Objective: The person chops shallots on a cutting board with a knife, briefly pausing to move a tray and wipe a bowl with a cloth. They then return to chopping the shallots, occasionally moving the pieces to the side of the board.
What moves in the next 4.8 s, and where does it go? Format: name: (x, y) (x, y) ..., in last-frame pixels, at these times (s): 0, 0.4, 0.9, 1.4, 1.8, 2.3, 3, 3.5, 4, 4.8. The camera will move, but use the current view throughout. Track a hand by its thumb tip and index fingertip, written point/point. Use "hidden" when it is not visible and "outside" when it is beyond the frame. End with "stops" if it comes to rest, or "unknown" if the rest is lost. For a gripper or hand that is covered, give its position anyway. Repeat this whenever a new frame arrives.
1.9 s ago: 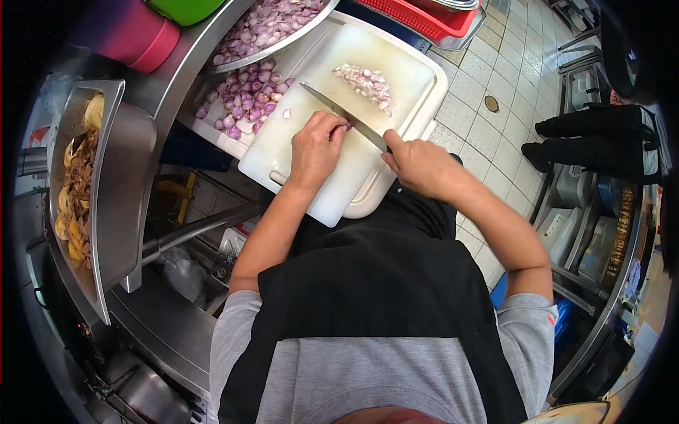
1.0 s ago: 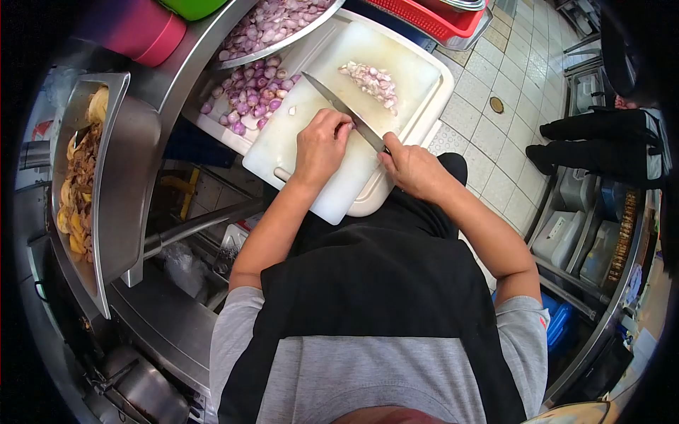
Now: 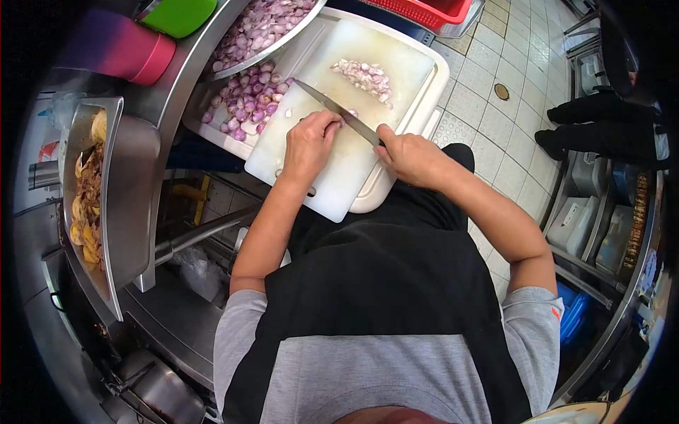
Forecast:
kitchen knife: (347, 117) (347, 119) (340, 115) (339, 115) (346, 123) (341, 123) (341, 123) (337, 119) (363, 129) (344, 118)
small pale shallot piece: (287, 112) (287, 112) (287, 112) (287, 112) (287, 112) (287, 112) (287, 112) (287, 112) (287, 115) (341, 122)
left hand: (336, 125)/(336, 119) (334, 126)/(335, 121) (333, 127)/(333, 123) (332, 129)/(331, 126) (332, 130)/(329, 126) (331, 129)/(329, 126) (331, 131)/(330, 128) (337, 135)/(333, 128) (286, 118)/(283, 110) (337, 130)/(340, 125)
right hand: (377, 149)/(389, 141) (377, 153)/(389, 144) (370, 150)/(379, 139) (365, 151)/(375, 139) (377, 157)/(389, 144) (370, 159)/(379, 143) (370, 159)/(383, 148) (368, 148)/(377, 135) (406, 155)/(408, 144) (381, 153)/(393, 143)

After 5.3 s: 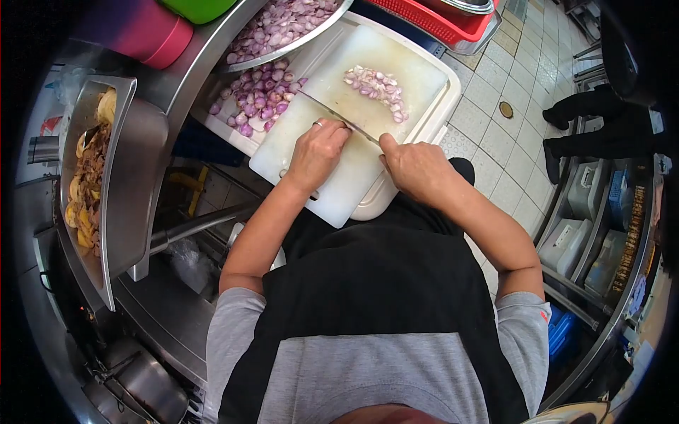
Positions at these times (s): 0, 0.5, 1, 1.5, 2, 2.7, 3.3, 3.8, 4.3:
kitchen knife: (350, 124) (345, 122) (343, 121) (378, 106) (375, 119) (350, 129) (349, 136) (361, 120) (364, 149)
peeled shallot: hidden hidden hidden (333, 99) (341, 119) (331, 128) (329, 127) (350, 120) hidden
left hand: (342, 139)/(345, 134) (342, 139)/(345, 135) (342, 138)/(344, 135) (330, 105)/(334, 98) (340, 127)/(339, 121) (327, 135)/(329, 128) (326, 138)/(328, 132) (349, 131)/(349, 120) (297, 90)/(307, 77)
right hand: (385, 159)/(394, 151) (382, 157)/(391, 150) (377, 157)/(388, 149) (400, 144)/(411, 142) (399, 155)/(413, 151) (378, 164)/(391, 156) (382, 175)/(394, 164) (390, 157)/(401, 153) (399, 175)/(407, 167)

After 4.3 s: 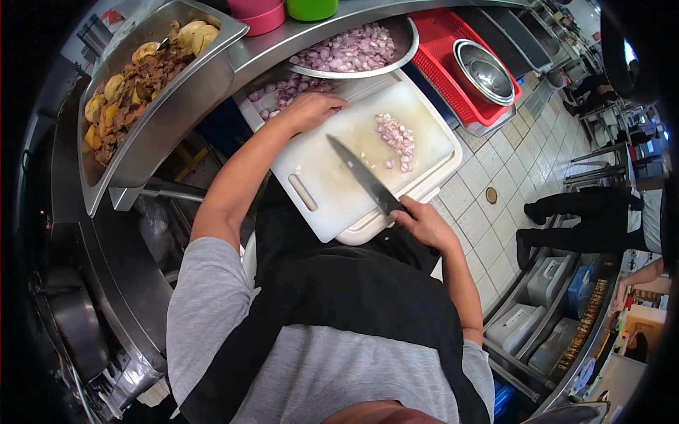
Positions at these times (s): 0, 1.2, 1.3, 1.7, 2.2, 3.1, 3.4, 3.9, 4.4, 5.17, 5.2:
kitchen knife: (370, 182) (375, 175) (373, 173) (367, 165) (365, 162) (359, 159) (360, 161) (365, 164) stops
left hand: (334, 113)/(345, 106) (349, 165)/(352, 158) (351, 164)/(355, 159) (354, 165)/(357, 160) stops
right hand: (392, 213)/(400, 209) (392, 215)/(403, 211) (393, 213)/(403, 208) (384, 204)/(394, 201) (385, 203)/(395, 200) (377, 200)/(388, 196) (375, 203)/(387, 199) (382, 198)/(393, 195) (380, 206)/(393, 203) (377, 206)/(389, 204) (376, 204)/(387, 202)

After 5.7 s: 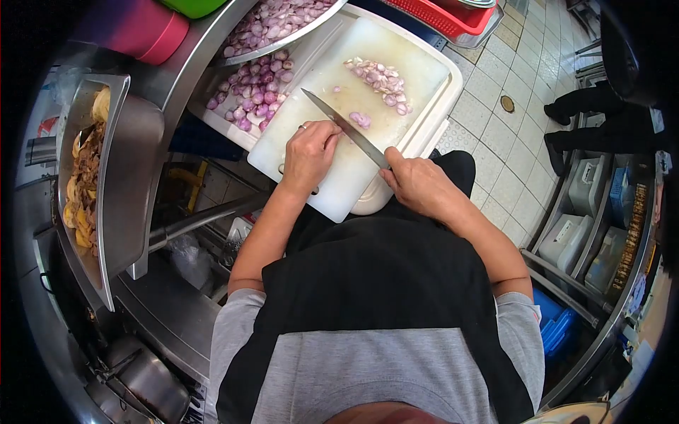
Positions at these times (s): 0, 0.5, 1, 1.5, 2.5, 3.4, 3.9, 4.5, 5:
kitchen knife: (353, 134) (355, 142) (388, 100) (370, 138) (354, 128) (355, 132) (354, 125) (353, 132) (348, 129)
peeled shallot: hidden hidden (335, 113) (347, 133) (347, 132) (346, 132) (349, 132) (347, 137) (347, 137)
left hand: (336, 136)/(336, 132) (284, 96)/(288, 86) (337, 120)/(334, 106) (344, 136)/(345, 127) (343, 135)/(342, 127) (342, 136)/(338, 129) (345, 140)/(345, 131) (340, 142)/(341, 135) (340, 143)/(341, 135)
right hand: (383, 174)/(398, 166) (392, 180)/(404, 170) (416, 135)/(424, 131) (405, 179)/(418, 170) (387, 168)/(400, 159) (390, 174)/(403, 163) (382, 157)/(393, 149) (386, 173)/(399, 162) (379, 164)/(392, 156)

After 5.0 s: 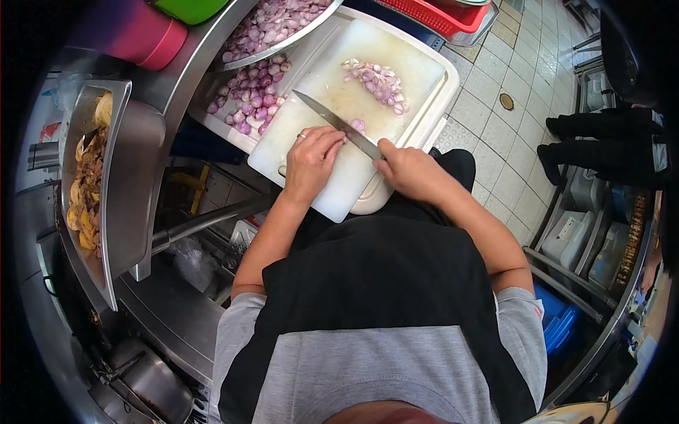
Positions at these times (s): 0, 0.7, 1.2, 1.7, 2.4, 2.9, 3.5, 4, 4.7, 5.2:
kitchen knife: (346, 129) (351, 130) (345, 126) (343, 126) (354, 135) (350, 133) (354, 141) (390, 101) stops
left hand: (338, 143)/(339, 135) (341, 143)/(345, 135) (339, 141)/(343, 135) (340, 141)/(342, 137) (340, 140)/(341, 137) (340, 140)/(341, 136) (271, 117)/(276, 103) (251, 102)/(253, 92) (261, 115)/(271, 90) (280, 105)/(288, 90)
right hand: (377, 163)/(389, 155) (385, 168)/(397, 159) (379, 162)/(390, 151) (376, 163)/(388, 152) (389, 171)/(402, 160) (386, 171)/(399, 161) (399, 167)/(409, 158) (420, 132)/(428, 125) stops

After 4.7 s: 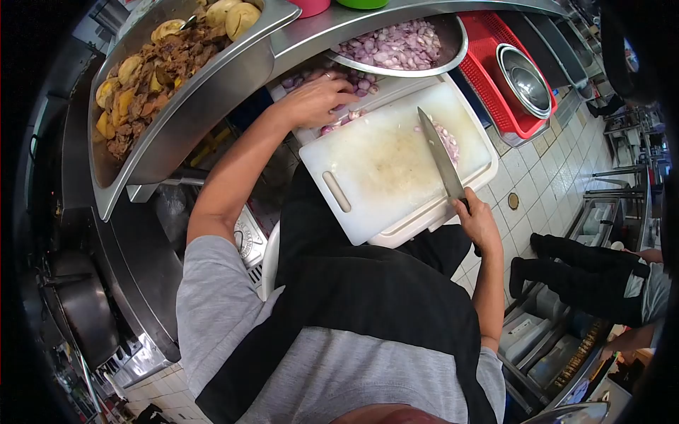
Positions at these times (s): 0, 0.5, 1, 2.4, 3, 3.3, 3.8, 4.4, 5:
pinkish shallot piece: hidden hidden (378, 116) (394, 131) stops
small purple shallot: hidden hidden hidden (369, 109) (368, 109) (379, 127) (378, 134) stops
left hand: (335, 117)/(356, 101) (354, 119)/(367, 110) (369, 122)/(375, 112) (356, 99)/(370, 93) (364, 112)/(373, 106) (376, 126)/(383, 118) (339, 125)/(350, 117) (369, 92)/(376, 85) (393, 119)/(411, 111)

